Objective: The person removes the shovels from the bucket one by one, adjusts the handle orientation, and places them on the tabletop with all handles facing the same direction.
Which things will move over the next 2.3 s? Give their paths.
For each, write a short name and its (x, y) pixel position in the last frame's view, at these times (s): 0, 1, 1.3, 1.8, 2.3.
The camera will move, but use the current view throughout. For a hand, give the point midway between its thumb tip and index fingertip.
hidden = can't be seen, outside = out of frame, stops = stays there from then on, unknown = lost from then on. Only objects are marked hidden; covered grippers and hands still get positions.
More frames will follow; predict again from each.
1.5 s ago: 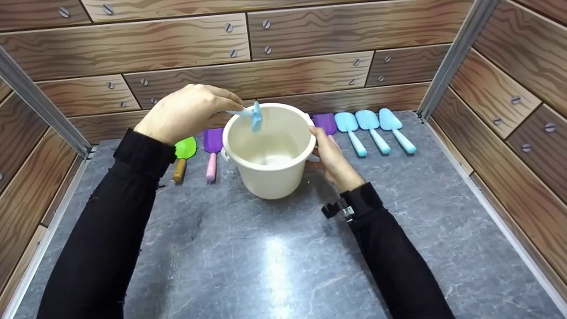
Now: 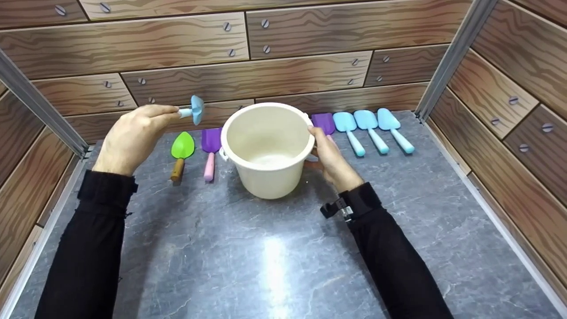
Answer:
light blue toy shovel: (193, 111) (167, 136) (160, 142) (151, 147) hidden
left hand: (187, 125) (166, 147) (160, 153) (151, 158) unknown

